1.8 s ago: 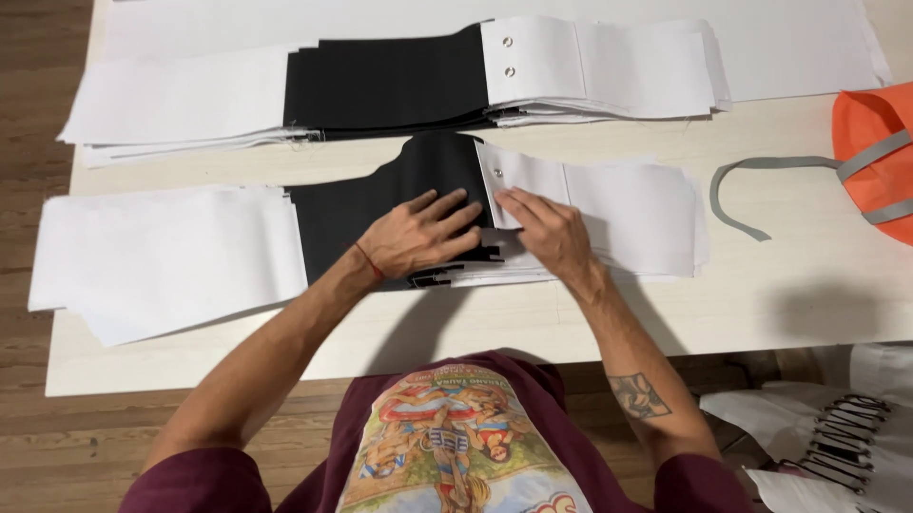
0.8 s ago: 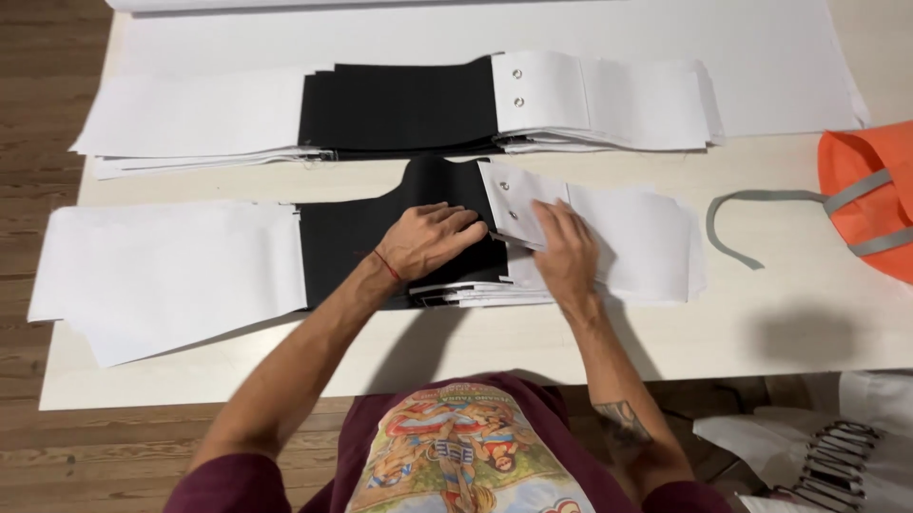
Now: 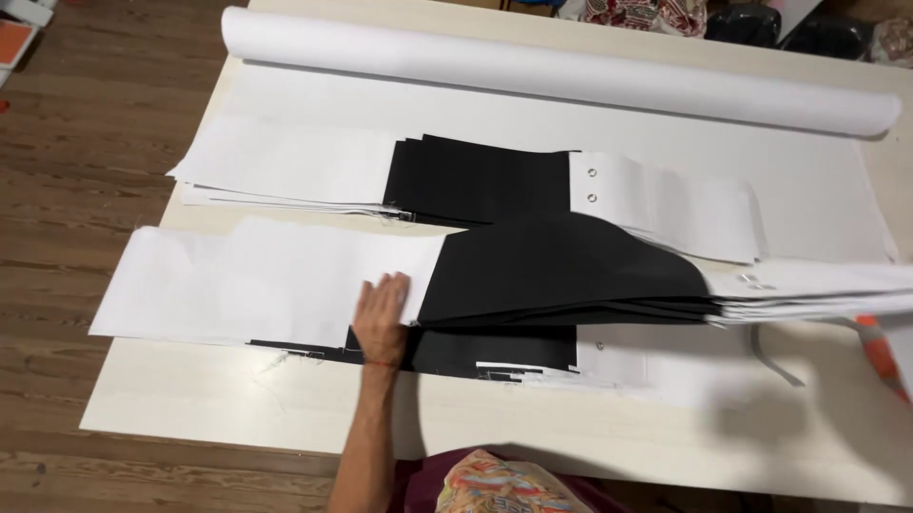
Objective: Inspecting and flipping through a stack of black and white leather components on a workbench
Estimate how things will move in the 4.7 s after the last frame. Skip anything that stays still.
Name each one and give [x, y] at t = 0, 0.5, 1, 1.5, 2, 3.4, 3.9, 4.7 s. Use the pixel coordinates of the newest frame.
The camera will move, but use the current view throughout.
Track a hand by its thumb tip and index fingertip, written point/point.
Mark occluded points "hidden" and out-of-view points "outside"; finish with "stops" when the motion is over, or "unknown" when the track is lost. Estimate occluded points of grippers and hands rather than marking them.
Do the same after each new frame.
bundle of black and white strips with eyelets: [556, 271] [595, 249] [507, 83] [482, 194] [488, 183] stops
bundle of black and white strips with eyelets: [471, 348] [471, 348] [471, 348] [471, 348] [471, 348] [476, 301] [477, 300] [496, 302]
left hand: [400, 293]/[407, 276] [243, 209]/[256, 189] [165, 22]/[172, 20] [226, 199]/[245, 181] [186, 177]/[196, 155] [534, 370]/[540, 335] [527, 347]/[541, 340] [564, 348]/[577, 347]

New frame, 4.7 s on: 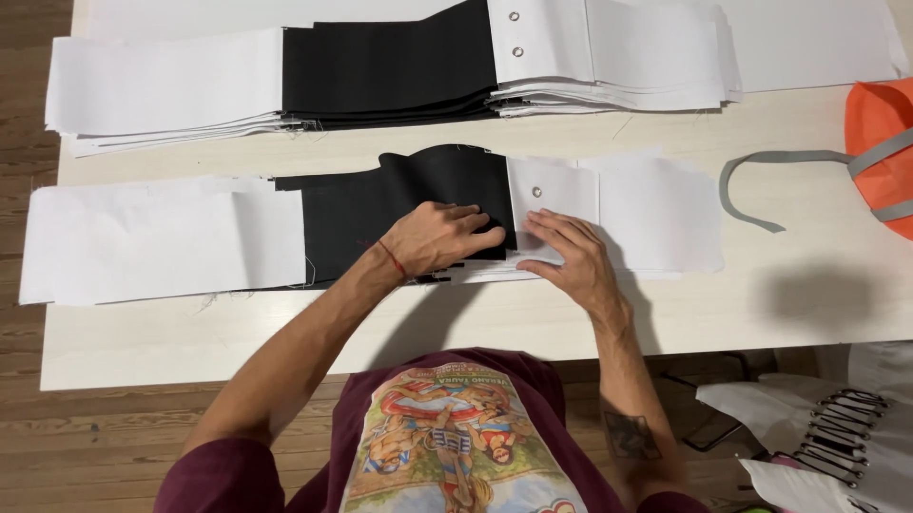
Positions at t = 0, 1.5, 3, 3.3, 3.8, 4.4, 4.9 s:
bundle of black and white strips with eyelets: [411, 200] [404, 200] [368, 200] [350, 225] [340, 220] [331, 201] [399, 207]
left hand: [485, 234]/[501, 231] [476, 259]/[481, 231] [344, 219]/[357, 207] [361, 266]/[373, 237] [387, 262]/[389, 241] [372, 216]/[376, 209] [421, 239]/[437, 216]
right hand: [519, 259]/[522, 224] [512, 248]/[505, 215] [497, 204]/[472, 203] [462, 248]/[439, 234] [440, 257]/[431, 231] [483, 203]/[449, 190] [547, 234]/[518, 217]

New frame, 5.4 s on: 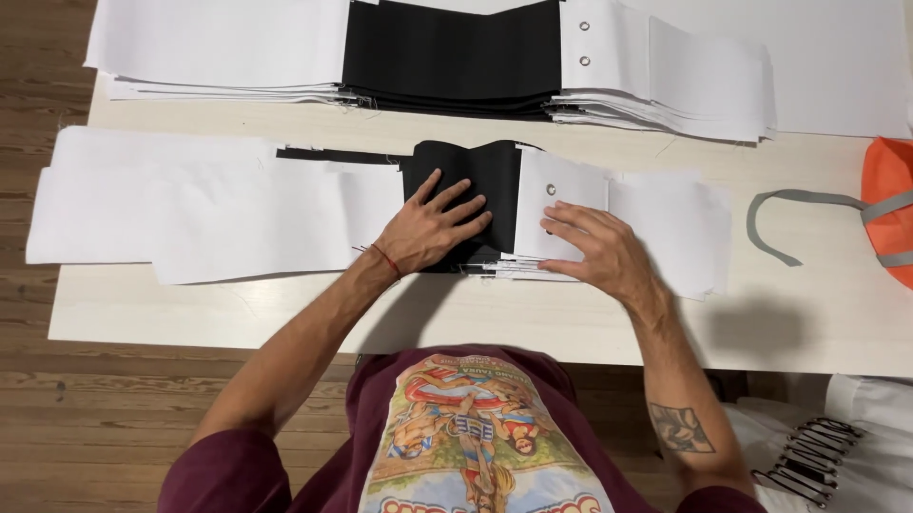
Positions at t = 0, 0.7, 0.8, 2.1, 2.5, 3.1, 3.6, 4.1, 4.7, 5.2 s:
bundle of black and white strips with eyelets: [459, 197] [482, 175] [495, 172] [762, 91] outside outside [494, 72] [486, 58] [480, 44] [480, 44]
bundle of black and white strips with eyelets: hidden hidden hidden [413, 214] [413, 214] [413, 214] [413, 214] [413, 214] [413, 214] [407, 194]
left hand: [472, 228]/[490, 216] [455, 224]/[469, 176] [434, 230]/[442, 184] [382, 169]/[385, 159] outside outside [179, 75]/[201, 67] [416, 38]/[394, 2] [520, 264]/[525, 183] [497, 203]/[514, 189]
right hand: [541, 260]/[540, 223] [582, 189]/[560, 180] [602, 176]/[580, 174] unknown

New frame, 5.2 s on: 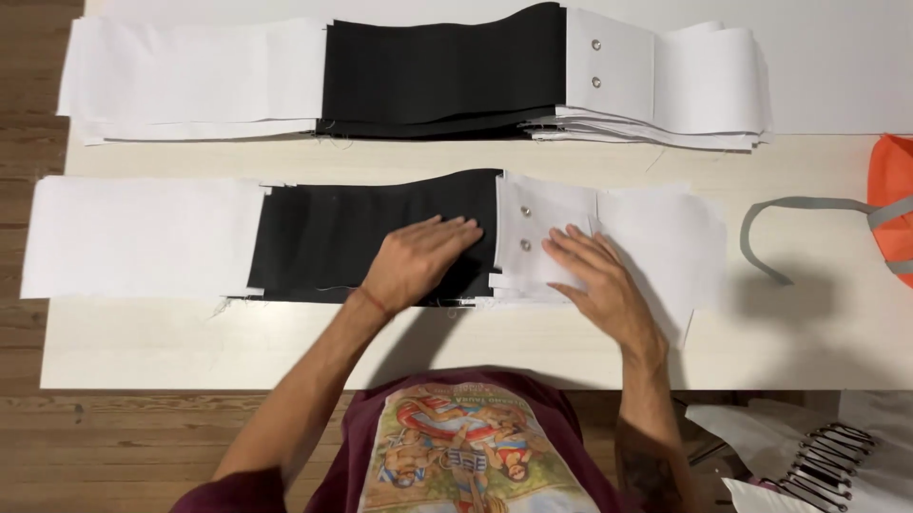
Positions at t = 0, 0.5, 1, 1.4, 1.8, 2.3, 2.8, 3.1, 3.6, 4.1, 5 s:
bundle of black and white strips with eyelets: [378, 235] [393, 222] [394, 230] [391, 225] [387, 228] [395, 228] [403, 225] [403, 221] [405, 226] [404, 231] [416, 225]
left hand: [464, 248]/[482, 231] [485, 269]/[481, 250] [491, 247]/[501, 246] [476, 270]/[484, 252] [453, 282]/[480, 252] [490, 288]/[488, 252] [496, 250]/[510, 247] [493, 259]/[494, 247] [495, 255]/[498, 251] [499, 301]/[505, 255] [471, 270]/[470, 267]
right hand: [547, 287]/[540, 249] [557, 256]/[547, 264] [534, 276]/[547, 266] [527, 286]/[534, 258] [538, 290]/[545, 267] [551, 283]/[561, 280] [545, 270]/[553, 264] [545, 281]/[556, 262] [538, 270]/[537, 266] [536, 253]/[531, 238] [523, 259]/[516, 244]

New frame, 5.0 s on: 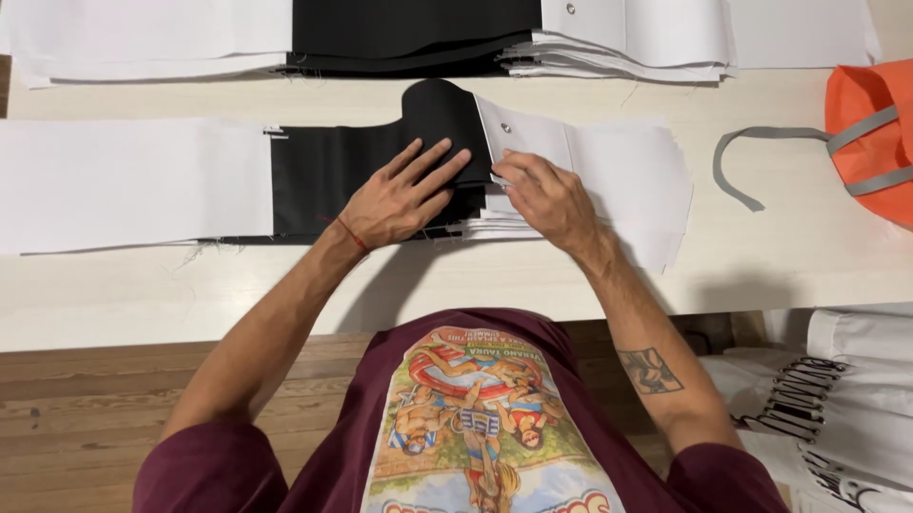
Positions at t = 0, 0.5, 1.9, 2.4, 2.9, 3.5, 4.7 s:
bundle of black and white strips with eyelets: [392, 160] [385, 158] [438, 118] outside outside [420, 9] outside
left hand: [452, 191]/[450, 189] [452, 179]/[447, 180] [454, 196]/[483, 145] [308, 150]/[314, 129] outside [116, 80]/[132, 65] [452, 223]/[453, 179]
right hand: [503, 185]/[495, 168] [495, 205]/[489, 168] outside unknown

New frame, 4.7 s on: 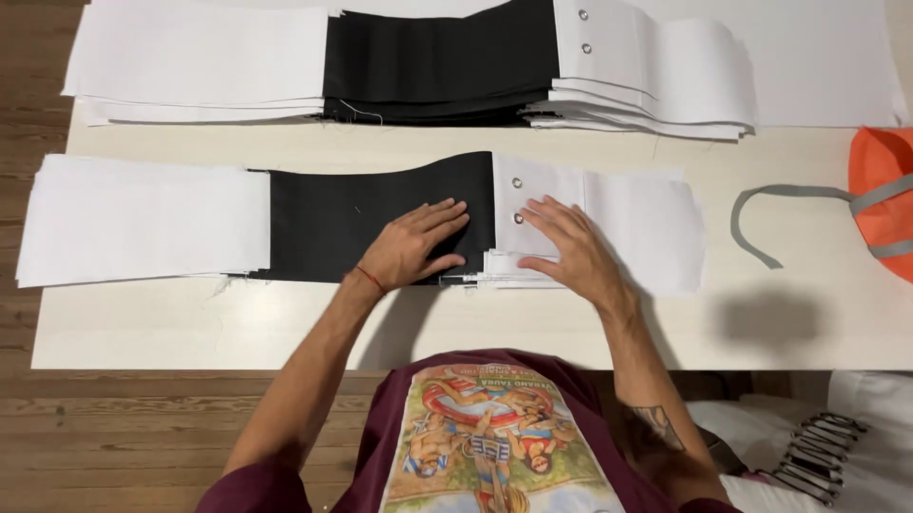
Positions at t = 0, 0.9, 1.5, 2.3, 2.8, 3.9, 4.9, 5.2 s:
left hand: [467, 260]/[470, 218] [450, 270]/[445, 244] [456, 269]/[448, 249] [446, 245]/[446, 236] [460, 230]/[462, 227] [450, 233]/[459, 230] [450, 235]/[460, 230] [455, 252]/[450, 232]
right hand: [518, 265]/[517, 212] [515, 268]/[519, 246] [523, 258]/[522, 252] [521, 242]/[523, 243] [519, 237]/[516, 226] [506, 250]/[503, 227] [520, 230]/[520, 231] [521, 231]/[525, 230]

